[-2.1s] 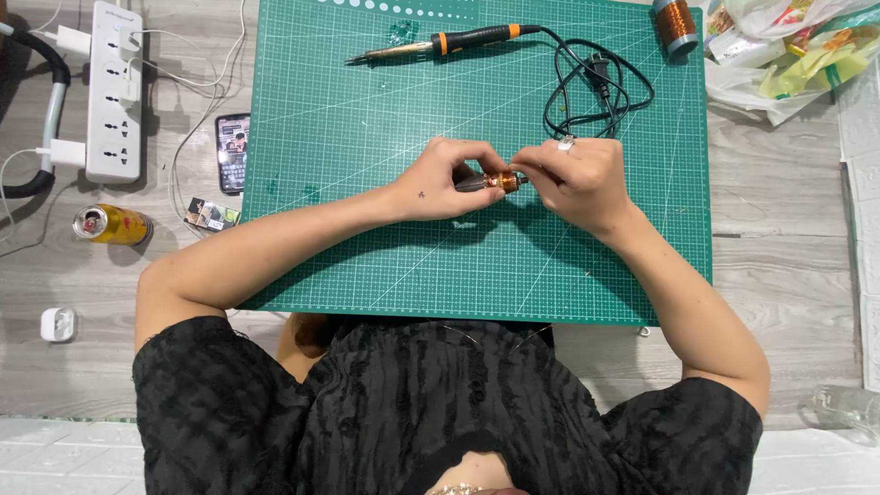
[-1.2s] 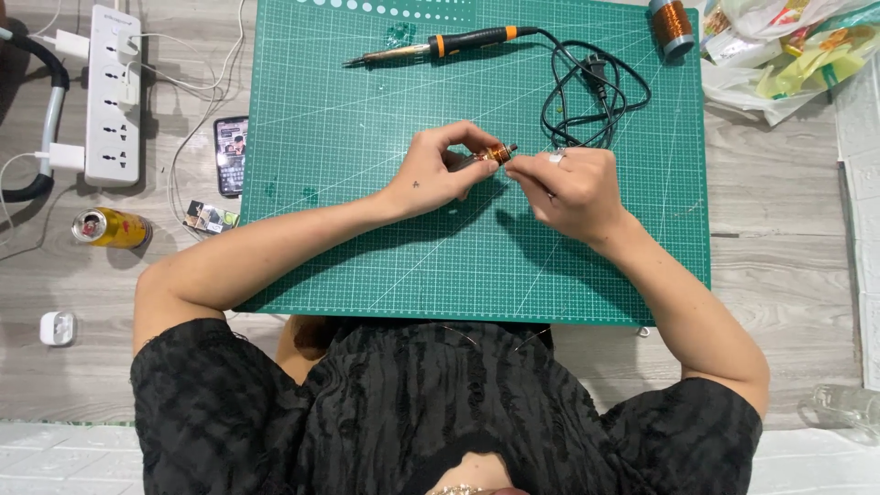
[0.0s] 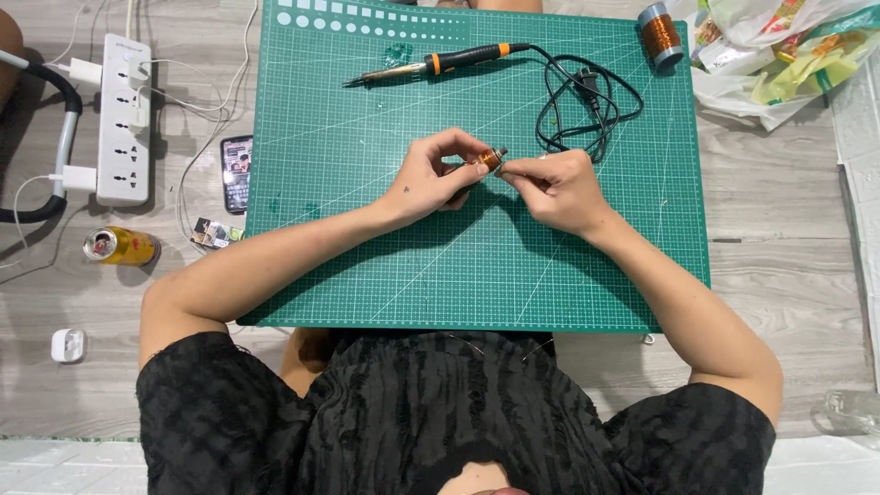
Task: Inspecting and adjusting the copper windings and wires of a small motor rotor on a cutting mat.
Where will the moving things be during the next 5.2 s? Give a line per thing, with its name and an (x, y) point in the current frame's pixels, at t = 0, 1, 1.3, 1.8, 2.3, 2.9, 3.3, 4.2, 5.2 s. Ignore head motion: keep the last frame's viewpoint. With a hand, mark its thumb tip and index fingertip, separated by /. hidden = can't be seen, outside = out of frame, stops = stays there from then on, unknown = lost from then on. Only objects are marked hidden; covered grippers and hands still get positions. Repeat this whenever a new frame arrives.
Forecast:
small motor rotor with copper windings: (487, 162) (494, 202) (493, 190) (492, 173) (491, 169) (492, 170) (497, 204) (485, 186) (486, 172)
left hand: (481, 164)/(489, 149) (494, 207)/(502, 190) (494, 196)/(502, 183) (492, 182)/(497, 163) (490, 176)/(494, 159) (486, 174)/(493, 160) (500, 210)/(505, 185) (494, 193)/(497, 168) (494, 177)/(495, 156)
right hand: (509, 170)/(496, 174) (513, 167)/(510, 178) (522, 174)/(511, 176) (528, 177)/(510, 174) (522, 173)/(514, 179) (513, 181)/(505, 181) (513, 180)/(505, 178) (511, 171)/(511, 177) (512, 169)/(511, 177)

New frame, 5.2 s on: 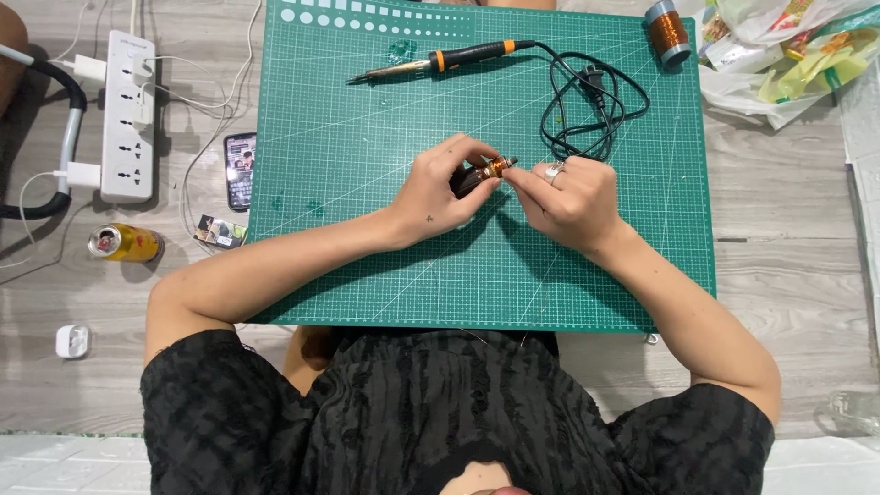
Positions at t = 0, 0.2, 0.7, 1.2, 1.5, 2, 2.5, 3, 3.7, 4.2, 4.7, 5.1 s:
small motor rotor with copper windings: (490, 170) (490, 170) (489, 156) (491, 156) (489, 155) (492, 163) (496, 210) (489, 204) (483, 163) (481, 152) stops
left hand: (497, 176)/(498, 154) (498, 176)/(499, 155) (488, 164)/(494, 143) (492, 164)/(496, 145) (493, 158)/(492, 150) (493, 163)/(494, 157) (504, 221)/(509, 175) (504, 213)/(499, 194) (495, 170)/(489, 151) (485, 165)/(480, 136) stops
right hand: (516, 168)/(514, 176) (518, 169)/(517, 174) (518, 168)/(515, 176) (519, 171)/(510, 170) (519, 172)/(504, 170) (511, 174)/(502, 182) (510, 196)/(505, 190) (508, 178)/(500, 186) (516, 167)/(511, 176) (526, 170)/(505, 174) (529, 167)/(510, 172) (528, 169)/(497, 166)

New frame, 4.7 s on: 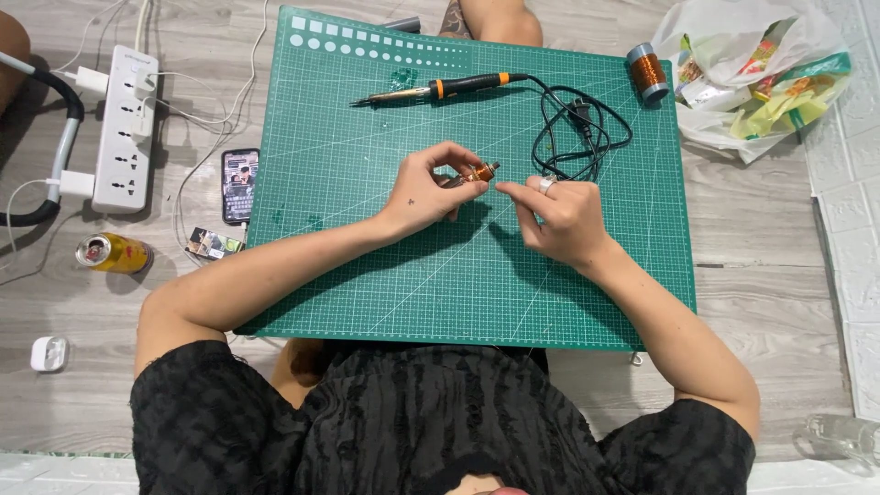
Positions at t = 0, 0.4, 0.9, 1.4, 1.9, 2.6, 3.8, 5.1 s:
small motor rotor with copper windings: (478, 173) (480, 172) (488, 199) (488, 220) (487, 219) (482, 171) (487, 208) (472, 159)
left hand: (485, 183)/(479, 162) (482, 181)/(480, 163) (483, 196)/(490, 189) (488, 225)/(492, 199) (492, 222)/(496, 211) (479, 172)/(483, 162) (496, 214)/(497, 200) (467, 155)/(473, 155)
right hand: (525, 187)/(506, 191) (524, 189)/(495, 186) (507, 195)/(494, 199) (502, 196)/(510, 199) (516, 198)/(507, 198) (510, 186)/(498, 188) (509, 197)/(512, 197) (511, 181)/(510, 186)

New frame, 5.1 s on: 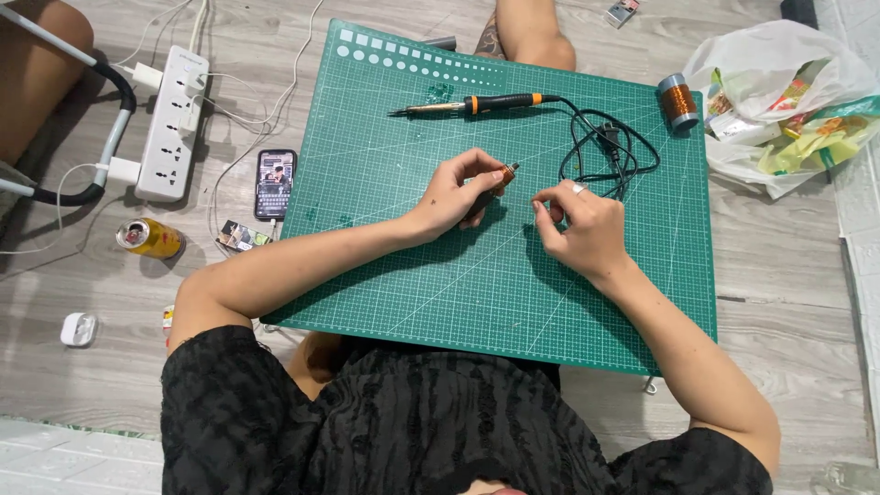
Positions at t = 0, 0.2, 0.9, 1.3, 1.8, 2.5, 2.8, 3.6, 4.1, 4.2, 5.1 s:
small motor rotor with copper windings: (502, 176) (502, 175) (522, 230) (523, 240) (524, 232) (523, 218) (525, 220) (524, 225) stops
left hand: (497, 172)/(503, 173) (498, 173)/(504, 172) (519, 228)/(524, 214) (517, 239)/(520, 234) (523, 234)/(529, 224) (518, 217)/(525, 208) (518, 219)/(526, 208) (519, 226)/(525, 216) (522, 228)/(523, 222) (524, 229)/(523, 223) (522, 229)/(530, 216)
right hand: (539, 200)/(538, 204) (534, 206)/(533, 209) (536, 208)/(533, 205) (538, 204)/(537, 212) (540, 201)/(539, 207) (561, 192)/(557, 190) (580, 179)/(569, 175) (578, 173)/(567, 172) (545, 205)/(520, 202) (557, 212)/(532, 204) (562, 222)/(536, 205)

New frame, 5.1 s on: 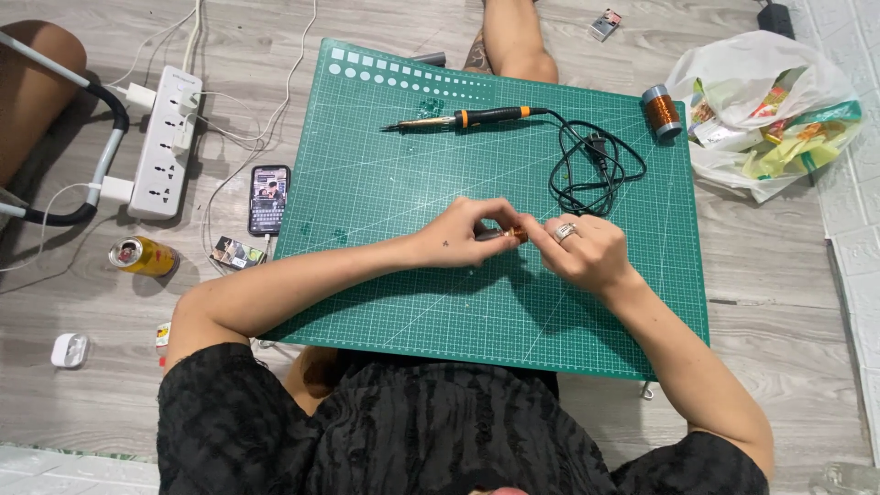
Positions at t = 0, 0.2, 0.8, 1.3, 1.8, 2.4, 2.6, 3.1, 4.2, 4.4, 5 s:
small motor rotor with copper windings: (512, 235) (511, 220) (504, 199) (504, 195) (520, 232) (515, 251) (512, 247) (508, 228) (505, 207) (507, 208) (510, 235)
left hand: (514, 238)/(521, 226) (511, 219)/(516, 211) (503, 198)/(507, 189) (498, 193)/(501, 184) (515, 233)/(524, 221) (518, 257)/(524, 236) (519, 250)/(522, 236) (518, 233)/(520, 220) (505, 208)/(508, 193) (505, 209)/(509, 195) (518, 240)/(522, 227)
right hand: (553, 231)/(527, 214) (547, 222)/(526, 215) (546, 208)/(514, 198) (546, 208)/(520, 206) (533, 219)/(522, 213) (531, 231)/(538, 236) (533, 232)/(540, 235) (530, 231)/(530, 234) (537, 220)/(516, 219) (535, 222)/(517, 221) (537, 217)/(525, 214)

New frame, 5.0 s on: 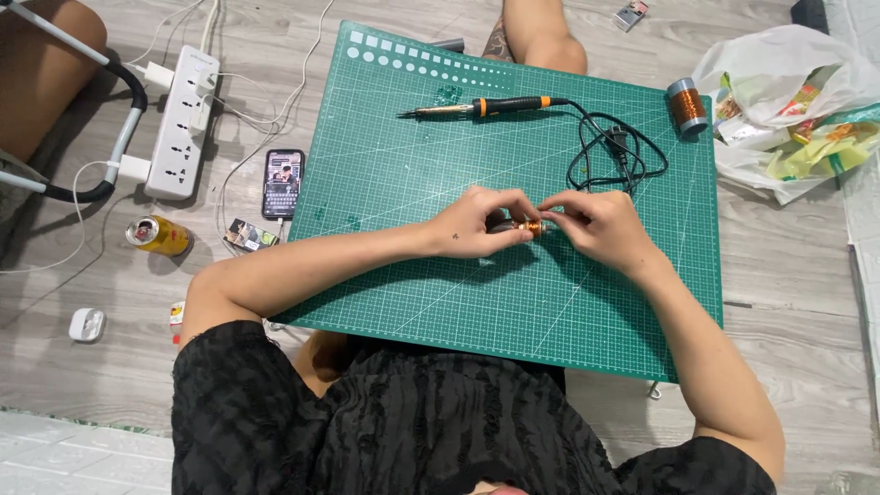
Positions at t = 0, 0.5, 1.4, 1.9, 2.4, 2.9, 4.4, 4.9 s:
small motor rotor with copper windings: (525, 227) (525, 236) (523, 235) (523, 234) (522, 229) (519, 223) (520, 194) (521, 192)
left hand: (533, 232)/(538, 219) (528, 240)/(537, 220) (528, 242)/(537, 214) (529, 243)/(534, 226) (529, 237)/(530, 227) (531, 230)/(530, 218) (524, 201)/(524, 183) (521, 195)/(523, 181)
right hand: (554, 210)/(542, 206) (551, 214)/(555, 212) (547, 212)/(559, 221) (547, 213)/(566, 219) (543, 218)/(557, 227) (544, 219)/(546, 225) (574, 208)/(547, 211) (570, 209)/(542, 207)

